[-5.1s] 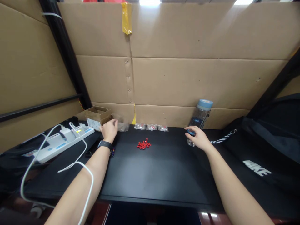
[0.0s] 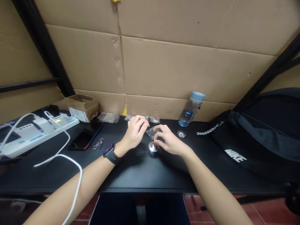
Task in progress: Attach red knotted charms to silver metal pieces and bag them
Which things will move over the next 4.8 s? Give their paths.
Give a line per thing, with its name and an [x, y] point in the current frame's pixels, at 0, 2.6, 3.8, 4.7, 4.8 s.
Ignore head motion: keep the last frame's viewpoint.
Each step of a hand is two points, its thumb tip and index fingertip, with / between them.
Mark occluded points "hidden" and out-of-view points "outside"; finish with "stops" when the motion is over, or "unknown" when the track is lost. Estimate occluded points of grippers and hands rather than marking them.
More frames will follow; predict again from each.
round silver metal piece: [153, 148] [164, 143] stops
round silver metal piece: hidden [182, 128] [183, 131] [157, 128] [158, 129]
left hand: [147, 124]/[149, 127] [161, 143]/[165, 133] [142, 127]/[141, 128] [154, 127]/[154, 128] [155, 128]/[155, 129]
right hand: [155, 141]/[156, 144] [179, 130]/[179, 127] [181, 136]/[179, 130] [157, 135]/[159, 124] [156, 136]/[158, 125]

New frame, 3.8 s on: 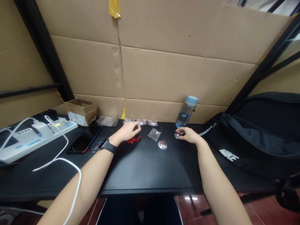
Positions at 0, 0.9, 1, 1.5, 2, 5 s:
round silver metal piece: [180, 133] [155, 130] [156, 131] [155, 132] [155, 132] [152, 147]
red knotted charm: hidden [152, 128] [153, 128] [152, 131] [153, 132] [153, 143]
left hand: [141, 130]/[140, 131] [152, 129]/[152, 130] [153, 130]/[153, 131] [152, 132]/[152, 134] [153, 132]/[153, 134] [153, 145]/[152, 146]
right hand: [178, 138]/[176, 132] [155, 136]/[157, 126] [154, 137]/[156, 127] [153, 138]/[155, 130] [155, 135]/[156, 133] unknown

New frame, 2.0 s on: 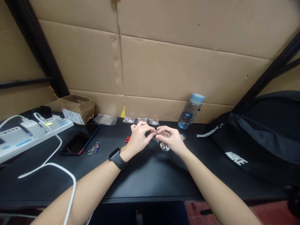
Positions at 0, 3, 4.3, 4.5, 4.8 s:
round silver metal piece: [165, 146] [165, 146] [162, 146] [162, 144] [162, 135]
round silver metal piece: [157, 133] [154, 149] [152, 142] [151, 143] [155, 134]
red knotted charm: [164, 144] [164, 144] [163, 143] [164, 141] [163, 135]
red knotted charm: [155, 133] [155, 145] [152, 139] [151, 138] [152, 129]
left hand: [155, 133]/[155, 134] [155, 146]/[154, 148] [152, 139]/[151, 141] [152, 139]/[151, 140] [153, 131]/[152, 132]

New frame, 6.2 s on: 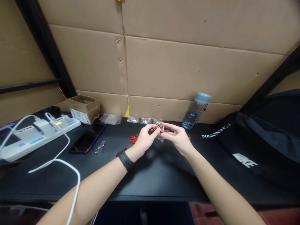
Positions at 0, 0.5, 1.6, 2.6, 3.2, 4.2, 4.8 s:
round silver metal piece: [162, 128] [176, 130] [174, 143] [164, 139] [165, 142] [160, 138] [160, 138]
round silver metal piece: [160, 128] [176, 130] [174, 143] [163, 139] [164, 142] [159, 138] [158, 138]
red knotted charm: [165, 131] [181, 130] [176, 141] [166, 137] hidden hidden [161, 137]
left hand: [160, 128]/[160, 129] [167, 147]/[170, 141] [165, 154]/[171, 148] [163, 155]/[168, 147] [161, 157]/[167, 151] [154, 136]/[151, 140] [156, 141]/[157, 137]
right hand: [162, 134]/[161, 123] [176, 134]/[175, 130] [173, 149]/[173, 145] [167, 140]/[164, 138] [165, 139]/[166, 134] [163, 138]/[165, 139] [163, 138]/[160, 135]

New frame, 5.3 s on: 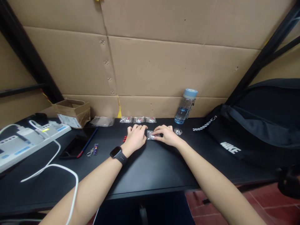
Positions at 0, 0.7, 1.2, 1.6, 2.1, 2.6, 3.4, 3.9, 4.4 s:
small clear plastic bag: [151, 135] [160, 119] stops
small clear plastic bag: hidden hidden [100, 116] [131, 116] [155, 129] [150, 126] stops
round silver metal piece: [151, 135] [160, 119] [161, 119] [161, 119] [161, 119] hidden hidden hidden hidden
round silver metal piece: [150, 135] [159, 119] [160, 119] [160, 119] [160, 119] hidden hidden hidden hidden
round silver metal piece: hidden hidden [176, 121] [177, 130] [178, 130] [178, 130] [151, 129] stops
left hand: [144, 135]/[148, 129] [127, 121]/[129, 118] [97, 117]/[97, 118] [131, 119]/[131, 121] [153, 140]/[155, 136] [135, 129]/[139, 128] [151, 130]/[151, 132] stops
right hand: [154, 137]/[152, 135] [165, 120]/[160, 117] [175, 123]/[173, 120] [175, 135]/[172, 128] [177, 134]/[173, 129] [178, 135]/[175, 128] [152, 137]/[152, 124] stops

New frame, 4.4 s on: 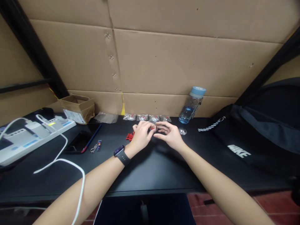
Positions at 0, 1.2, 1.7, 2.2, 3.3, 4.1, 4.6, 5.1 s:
round silver metal piece: [156, 129] [158, 139] [134, 126] stops
round silver metal piece: hidden hidden [182, 129] [183, 129] [158, 129] stops
red knotted charm: [153, 128] [157, 134] hidden hidden hidden hidden hidden hidden
red knotted charm: hidden hidden hidden [133, 133] [156, 129] [155, 129] [156, 131] [155, 128]
left hand: [154, 129]/[155, 130] [160, 137]/[159, 136] [135, 123]/[135, 123] [134, 133]/[134, 134] [156, 128]/[156, 129] stops
right hand: [155, 136]/[156, 124] [159, 133]/[159, 136] [182, 134]/[179, 128] [183, 134]/[181, 127] [158, 137]/[156, 124] [158, 135]/[157, 123] [157, 135]/[156, 123] [158, 129]/[157, 129]

